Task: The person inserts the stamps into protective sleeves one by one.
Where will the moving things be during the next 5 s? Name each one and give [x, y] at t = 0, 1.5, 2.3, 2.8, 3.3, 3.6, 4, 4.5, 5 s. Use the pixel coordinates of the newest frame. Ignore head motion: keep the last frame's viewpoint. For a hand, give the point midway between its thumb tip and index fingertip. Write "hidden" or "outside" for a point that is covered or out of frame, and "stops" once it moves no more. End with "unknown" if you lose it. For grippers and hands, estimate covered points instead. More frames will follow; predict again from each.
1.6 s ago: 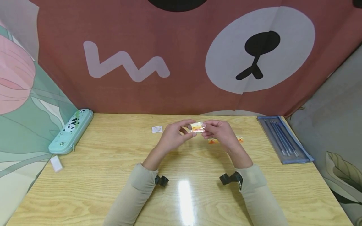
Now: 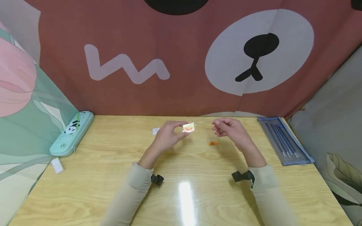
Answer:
orange stamp in clear sleeve: [188, 127] [181, 132] stops
orange and yellow stamp: [213, 143] [213, 143] [213, 143] [213, 143] [213, 143] [214, 143] [214, 139] [220, 129] [214, 125]
clear plastic sleeve: hidden hidden hidden hidden hidden hidden [210, 132] [208, 125] [197, 123]
left hand: [190, 128] [182, 124] [206, 124] [210, 129] [210, 132] [209, 132] [209, 132] [206, 127] [194, 125]
right hand: [215, 123] [222, 130] [218, 140] [217, 141] [217, 142] [217, 143] [219, 139] [224, 129] [217, 124]

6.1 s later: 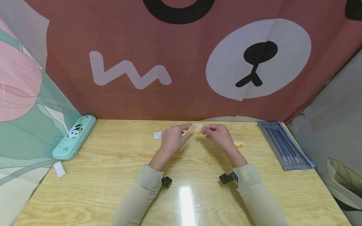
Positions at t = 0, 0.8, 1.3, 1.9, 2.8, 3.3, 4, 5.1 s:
orange and yellow stamp: [201, 132] [204, 127] [208, 127] [207, 128] [202, 130] [201, 129] [201, 127] [202, 125]
clear plastic sleeve: [194, 128] [191, 127] stops
left hand: [194, 129] [190, 127] [187, 128] [188, 130] [189, 131] [190, 131] [190, 128] [190, 127]
right hand: [204, 130] [207, 127] [211, 125] [211, 126] [207, 129] [206, 129] [205, 127] [206, 126]

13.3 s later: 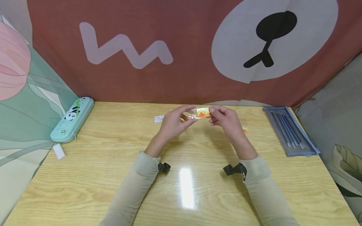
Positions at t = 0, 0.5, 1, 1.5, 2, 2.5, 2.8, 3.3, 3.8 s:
orange and yellow stamp: [203, 113] [201, 114] [200, 114] [201, 114] [200, 115] [199, 115] [198, 112] [200, 112] [199, 119]
clear plastic sleeve: [195, 113] [196, 114] [196, 114] [197, 114] [198, 115] [198, 115] [197, 113] [199, 112] [199, 119]
right hand: [210, 110] [208, 112] [207, 113] [207, 114] [206, 115] [206, 115] [210, 113] [230, 112] [247, 117]

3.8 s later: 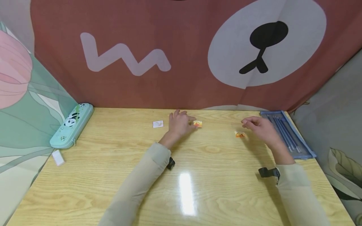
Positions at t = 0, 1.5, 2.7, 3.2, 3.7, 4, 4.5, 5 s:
orange and yellow stamp: [240, 134] [240, 134] [241, 136] [240, 133] [241, 130] [238, 126] [225, 116] [215, 118]
clear plastic sleeve: hidden hidden hidden [234, 124] [221, 118] [213, 113] [201, 109] [197, 116]
left hand: [199, 124] [226, 120] [237, 125] [230, 126] [221, 124] [218, 120] [201, 113] [195, 114]
right hand: [244, 121] [245, 132] [244, 135] [244, 134] [245, 131] [241, 124] [228, 117] [219, 117]

